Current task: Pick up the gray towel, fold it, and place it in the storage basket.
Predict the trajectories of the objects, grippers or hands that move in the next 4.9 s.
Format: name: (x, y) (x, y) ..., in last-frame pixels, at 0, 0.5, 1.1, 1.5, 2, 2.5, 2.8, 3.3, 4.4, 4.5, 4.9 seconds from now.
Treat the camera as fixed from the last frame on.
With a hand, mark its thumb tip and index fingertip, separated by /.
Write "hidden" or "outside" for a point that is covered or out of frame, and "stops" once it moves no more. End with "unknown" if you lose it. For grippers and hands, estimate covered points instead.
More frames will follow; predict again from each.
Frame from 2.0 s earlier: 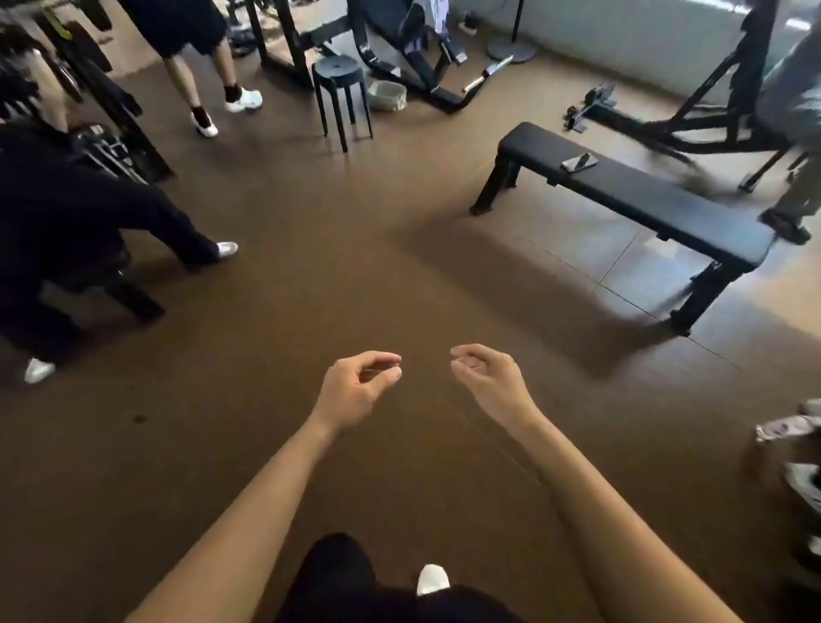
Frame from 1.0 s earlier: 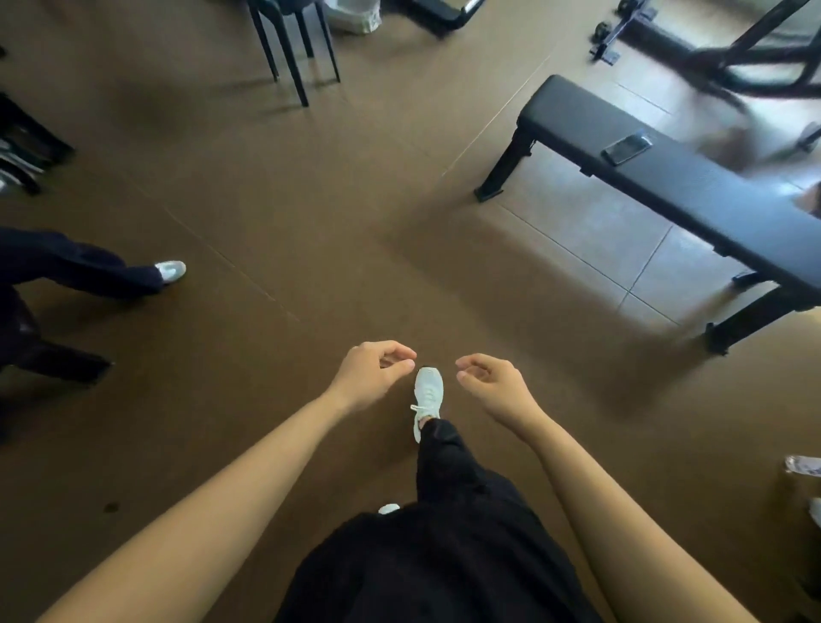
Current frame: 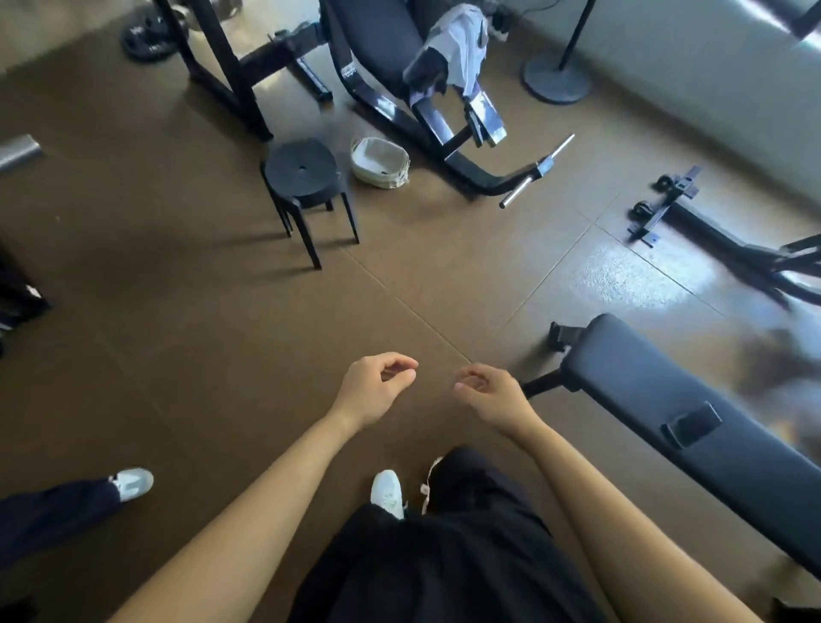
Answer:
gray towel: (459, 32) (459, 32) (459, 32) (459, 32) (454, 28) outside outside (355, 70) (340, 87) (345, 88) (368, 99)
left hand: (410, 374)/(416, 371) (421, 151)/(426, 150) (398, 1)/(401, 9) outside (439, 20)/(443, 18) outside outside (356, 37)/(357, 34) (338, 57)/(341, 48) (337, 65)/(340, 57) (333, 74)/(335, 72)
right hand: (458, 388)/(455, 381) (464, 167)/(461, 167) (439, 20)/(438, 24) outside (466, 6)/(465, 9) outside outside (376, 56)/(377, 53) (361, 66)/(359, 65) (365, 66)/(363, 66) (389, 67)/(389, 70)

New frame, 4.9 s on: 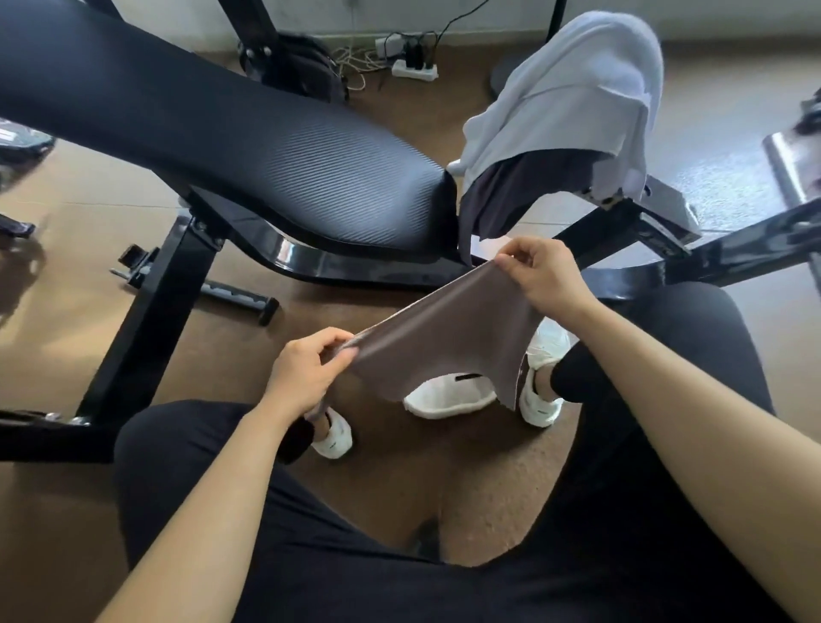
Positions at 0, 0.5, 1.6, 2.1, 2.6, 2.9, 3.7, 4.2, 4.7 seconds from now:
gray towel: (449, 337) (428, 345) (447, 320) (416, 361) (445, 383) (431, 385) (410, 355) (338, 352) (383, 352)
left hand: (353, 352)/(355, 345) (397, 338)/(402, 337) (371, 332)/(377, 336) (394, 325)/(402, 316) (414, 333)/(420, 321) (413, 331)/(424, 319) (343, 317)/(347, 309) (315, 317)/(322, 305) (310, 289)/(319, 277)
right hand: (497, 258)/(497, 265) (465, 312)/(457, 285) (518, 262)/(513, 256) (471, 331)/(442, 315) (436, 333)/(447, 334) (430, 327)/(447, 330) (476, 346)/(476, 340) (455, 352)/(452, 327) (436, 354)/(431, 324)

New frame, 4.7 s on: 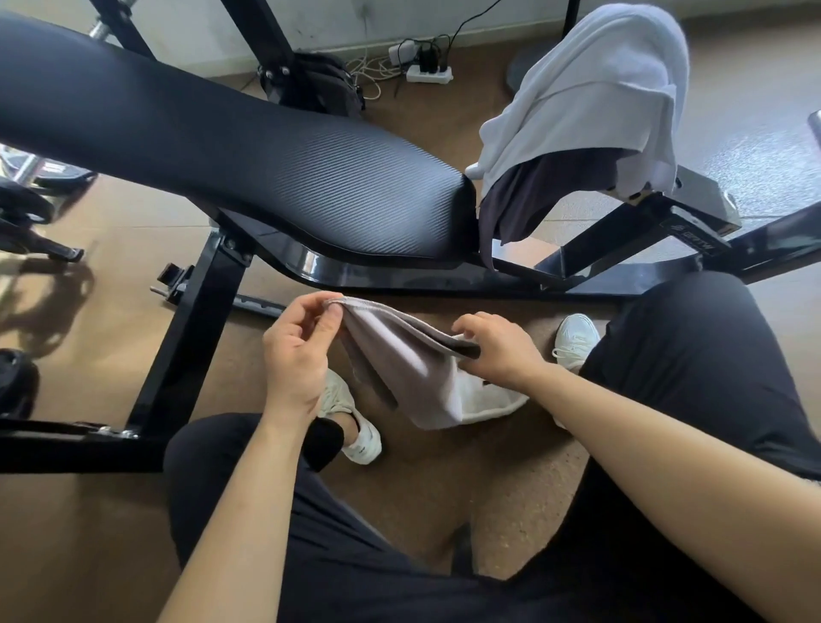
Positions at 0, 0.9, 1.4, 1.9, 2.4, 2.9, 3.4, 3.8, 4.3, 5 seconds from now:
gray towel: (408, 362) (432, 329) (449, 356) (446, 361) (423, 341) (421, 355) (450, 351) (437, 368) (392, 352) (419, 338)
left hand: (333, 308)/(341, 296) (332, 326)/(336, 319) (392, 331)/(392, 329) (433, 335)/(430, 319) (408, 340)/(410, 328) (372, 337)/(372, 326) (438, 350)/(433, 316) (431, 329)/(430, 320) (310, 306)/(319, 309) (351, 327)/(349, 318)
right hand: (461, 363)/(454, 334) (521, 279)/(523, 286) (481, 306)/(480, 313) (450, 340)/(429, 325) (456, 332)/(463, 279) (457, 312)/(460, 308) (444, 325)/(440, 318) (458, 358)/(451, 346) (481, 359)/(474, 351) (483, 309)/(483, 313)

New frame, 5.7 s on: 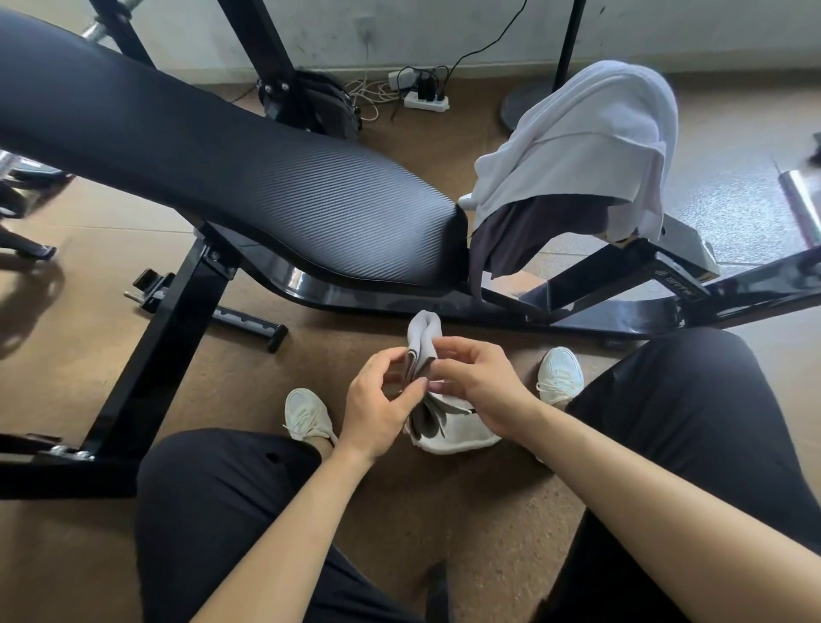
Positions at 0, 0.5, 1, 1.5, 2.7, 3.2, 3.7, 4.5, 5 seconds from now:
gray towel: (423, 366) (406, 370) (400, 375) (413, 375) (421, 373) (434, 393) (438, 403) (425, 415) (425, 413)
left hand: (428, 380)/(412, 352) (377, 352)/(381, 340) (344, 349)/(351, 349) (383, 378)/(370, 329) (413, 374)/(395, 332) (430, 397)/(424, 353) (434, 408)/(427, 371) (399, 400)/(396, 390) (400, 402)/(395, 389)
right hand: (431, 369)/(422, 348) (438, 369)/(456, 316) (427, 375)/(431, 336) (440, 387)/(429, 332) (433, 401)/(415, 350) (436, 421)/(423, 355) (440, 415)/(425, 370) (429, 429)/(419, 388) (428, 427)/(420, 385)

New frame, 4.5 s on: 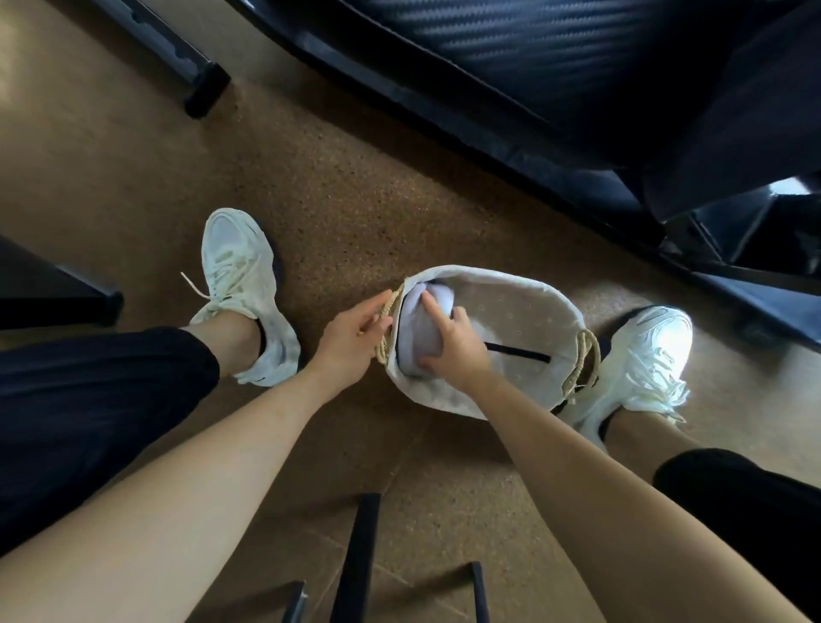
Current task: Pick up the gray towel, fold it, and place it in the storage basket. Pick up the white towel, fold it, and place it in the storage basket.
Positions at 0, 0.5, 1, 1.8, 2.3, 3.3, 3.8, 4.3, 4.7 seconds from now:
left hand: (387, 317)/(387, 289) (386, 321)/(386, 288) (402, 333)/(409, 328) unknown
right hand: (418, 358)/(427, 290) (418, 357)/(430, 288) (501, 368)/(495, 356) unknown

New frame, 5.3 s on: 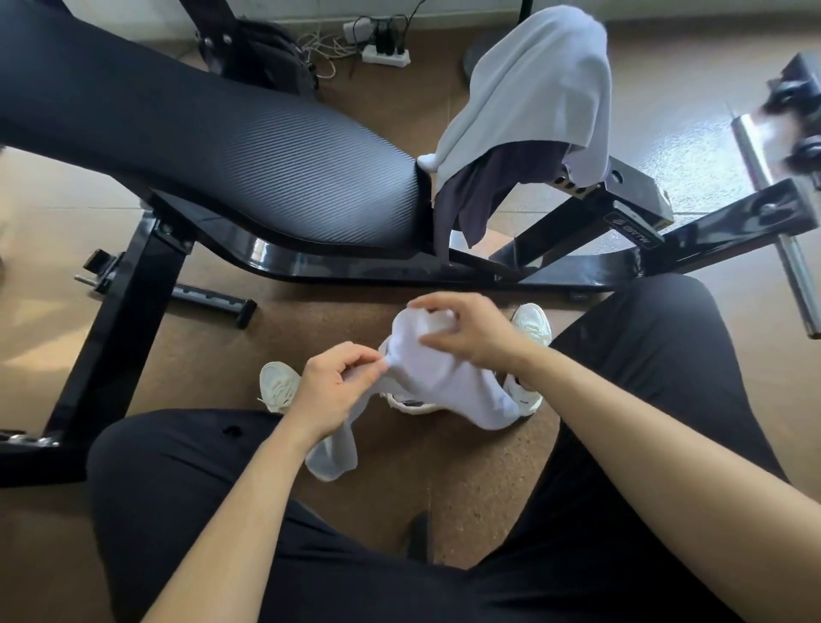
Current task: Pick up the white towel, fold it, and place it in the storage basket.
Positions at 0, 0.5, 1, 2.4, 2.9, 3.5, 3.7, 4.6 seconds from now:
white towel: (423, 370) (409, 370) (403, 352) (390, 377) (376, 359) (357, 346) (356, 342) (351, 360)
left hand: (381, 366)/(386, 361) (363, 372)/(366, 374) (330, 332)/(334, 338) (381, 352)/(387, 339) (289, 323)/(294, 317) (253, 320)/(258, 312) (281, 326)/(276, 310) (291, 320)/(287, 305)
right hand: (422, 340)/(410, 309) (415, 323)/(422, 325) (446, 306)/(446, 301) (383, 356)/(399, 350) (435, 359)/(441, 351) (457, 325)/(447, 316) (458, 321)/(450, 323) (434, 359)/(432, 358)

